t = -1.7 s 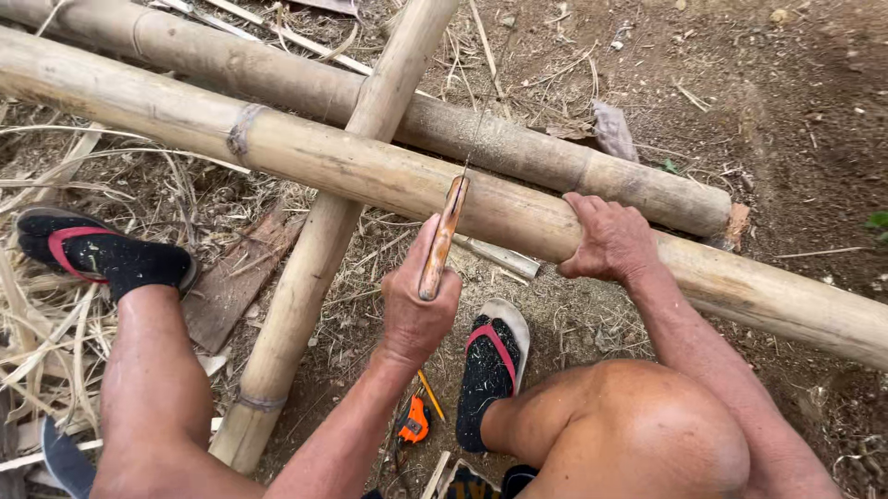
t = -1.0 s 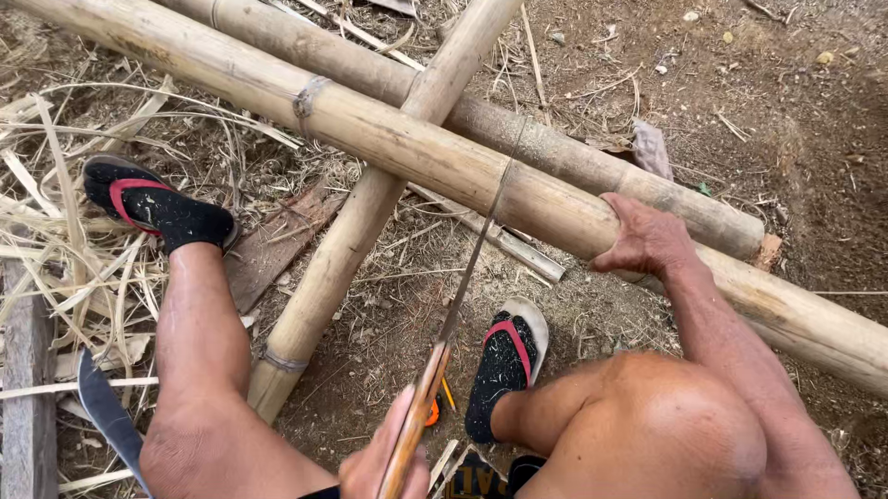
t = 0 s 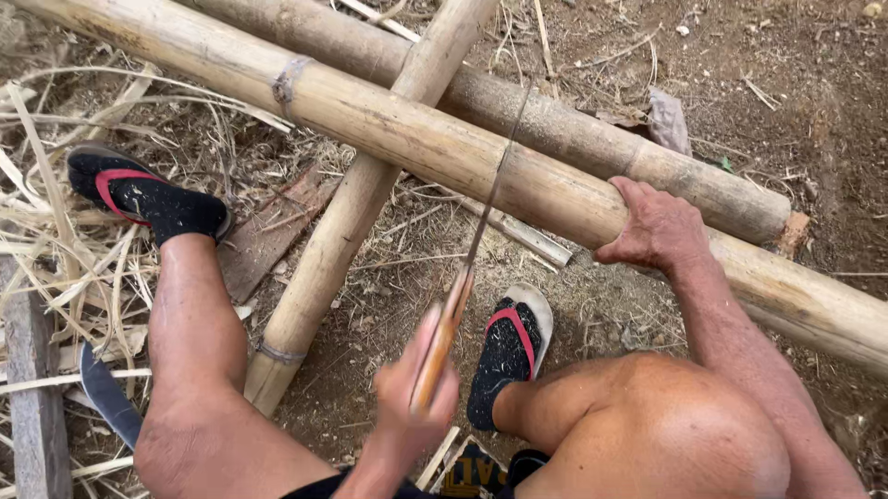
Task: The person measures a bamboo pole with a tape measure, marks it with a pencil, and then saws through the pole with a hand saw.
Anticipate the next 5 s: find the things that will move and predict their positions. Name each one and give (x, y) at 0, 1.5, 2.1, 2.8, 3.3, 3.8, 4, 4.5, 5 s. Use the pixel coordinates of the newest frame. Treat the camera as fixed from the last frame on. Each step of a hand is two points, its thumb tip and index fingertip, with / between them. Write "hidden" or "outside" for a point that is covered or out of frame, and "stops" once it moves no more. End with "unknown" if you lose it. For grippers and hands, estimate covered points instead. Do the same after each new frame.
hand saw with wooden handle: (470, 259) (483, 248) (434, 353) (432, 348) (515, 155) (483, 225) (435, 345) (500, 189) (453, 281)
left hand: (438, 366)/(436, 324) (454, 339)/(455, 294) (393, 442)/(389, 395) (387, 440)/(378, 400) (486, 243)/(478, 180) (449, 337)/(441, 273) (408, 445)/(407, 388) (464, 292)/(455, 230) (409, 399)/(411, 370)

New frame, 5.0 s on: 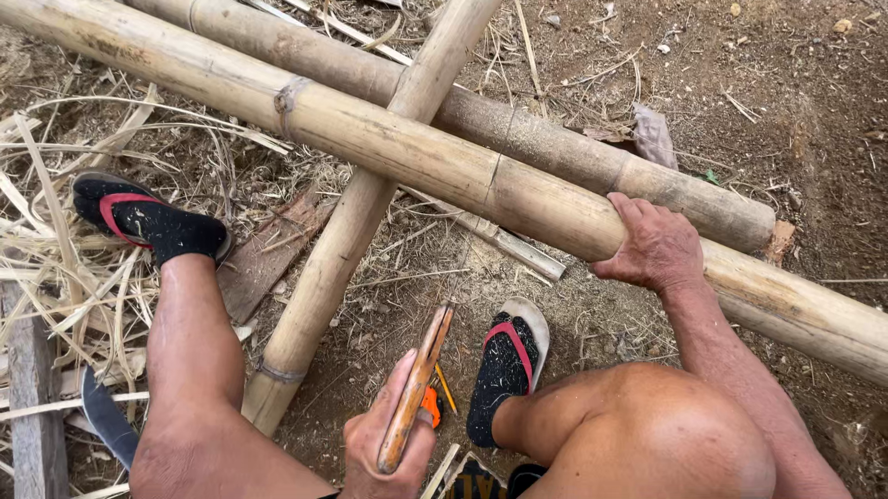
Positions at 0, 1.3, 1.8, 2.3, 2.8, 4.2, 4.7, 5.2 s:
hand saw with wooden handle: (450, 301) (457, 270) (435, 338) (491, 191) (449, 320) (426, 360) (478, 238) (501, 164)
left hand: (410, 418)/(411, 389) (431, 347)/(425, 297) (394, 441)/(387, 403) (467, 282)/(454, 224) (421, 408)/(409, 362) (398, 451)/(391, 402) (449, 352)/(439, 290) (463, 270)/(458, 214)

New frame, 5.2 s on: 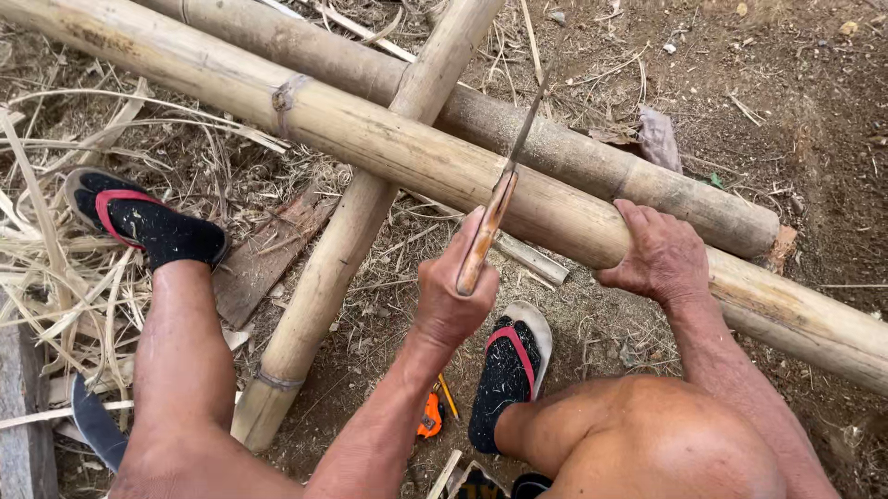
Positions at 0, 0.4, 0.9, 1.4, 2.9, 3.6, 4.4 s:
hand saw with wooden handle: (511, 169) (430, 383) (517, 168) (476, 242) (464, 293) (451, 348) (439, 384)
left hand: (472, 278)/(467, 221) (437, 381)/(428, 322) (489, 269)/(478, 208) (448, 351)/(438, 300) (428, 415)/(424, 370) (438, 427)/(423, 377) (446, 391)/(435, 328)

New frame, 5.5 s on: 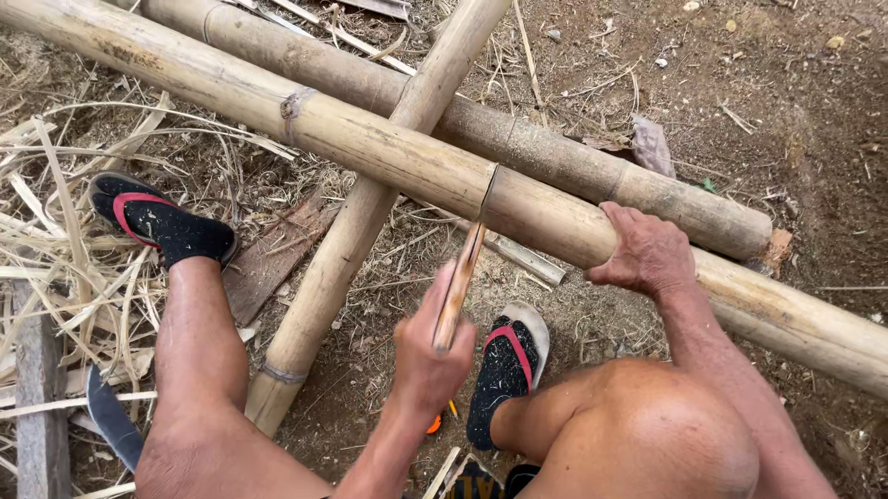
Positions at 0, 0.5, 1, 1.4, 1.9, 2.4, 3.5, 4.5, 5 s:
hand saw with wooden handle: (480, 220) (480, 220) (471, 231) (468, 225) (470, 239) (471, 250) (451, 270) (482, 209) (446, 283)
left hand: (460, 316)/(444, 257) (458, 322)/(445, 261) (452, 329)/(438, 268) (452, 328)/(438, 263) (442, 338)/(431, 268) (458, 337)/(438, 283) (423, 365)/(423, 330) (448, 305)/(441, 247) (411, 376)/(408, 323)
right hand: (587, 280)/(608, 204) (585, 275)/(605, 203) (516, 230)/(526, 200) (496, 209)/(503, 199) (623, 315)/(654, 294) (610, 299)/(635, 216) (607, 292)/(627, 215) (615, 284)/(633, 208) (614, 283)/(631, 209)

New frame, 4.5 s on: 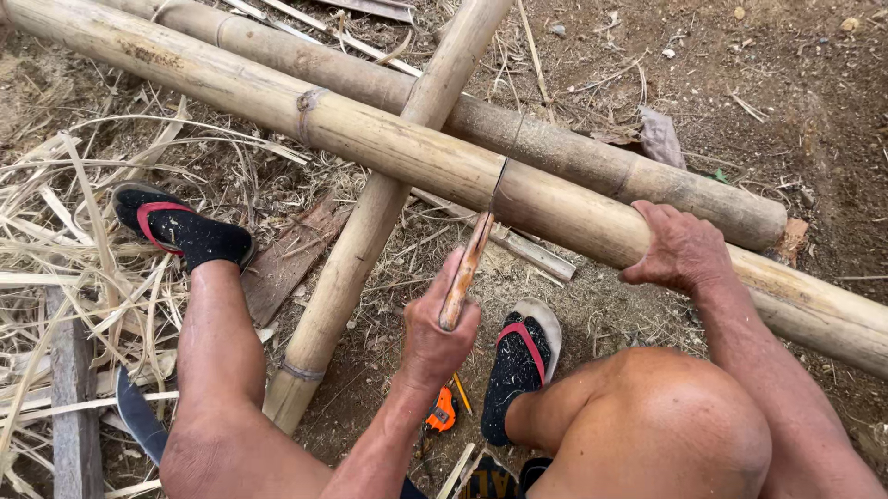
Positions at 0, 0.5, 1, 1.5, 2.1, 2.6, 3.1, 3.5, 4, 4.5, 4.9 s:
hand saw with wooden handle: (488, 212) (456, 284) (439, 331) (500, 176) (459, 269) (453, 301) (491, 194) (494, 194) (497, 186) (467, 260) (455, 296)
left hand: (458, 307)/(450, 250) (425, 376)/(421, 325) (418, 398)/(410, 345) (475, 263)/(469, 212) (427, 359)/(421, 307) (415, 413)/(406, 360) (463, 269)/(454, 221) (482, 283)/(467, 228) (481, 267)/(472, 213) (449, 357)/(440, 301) (420, 403)/(411, 351)

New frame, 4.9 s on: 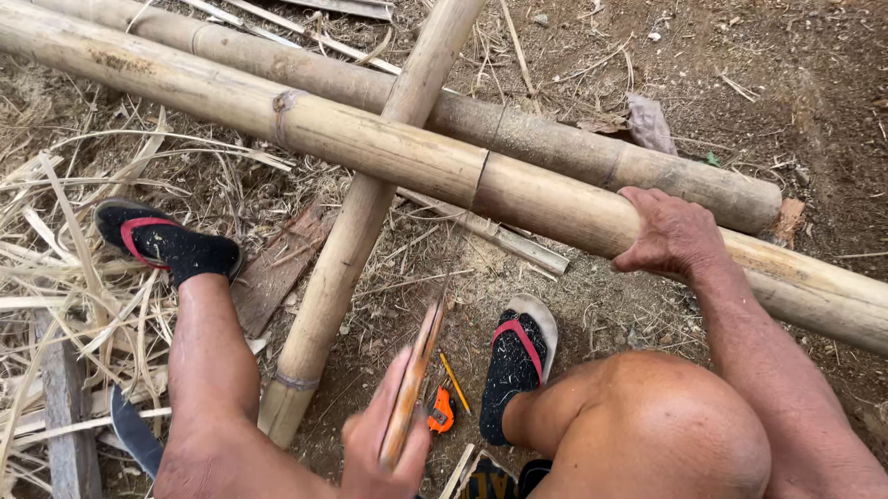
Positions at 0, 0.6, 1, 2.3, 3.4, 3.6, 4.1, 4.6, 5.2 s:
hand saw with wooden handle: (441, 295) (472, 205) (443, 288) (471, 199) (481, 172) (463, 213) (449, 252) (406, 359) (459, 230)
left hand: (410, 406)/(398, 355) (452, 298)/(439, 240) (433, 343)/(427, 286) (450, 293)/(445, 241) (466, 250)/(457, 201) (443, 310)/(433, 259) (418, 359)/(408, 318) (390, 439)/(374, 388) (432, 322)/(425, 271)
right hand: (618, 269)/(623, 196) (616, 275)/(619, 200) (612, 269)/(617, 198) (616, 274)/(610, 205) (599, 281)/(617, 200) (599, 280)/(613, 200) (600, 280)/(616, 200) (598, 273)/(613, 195) (600, 281)/(612, 203)

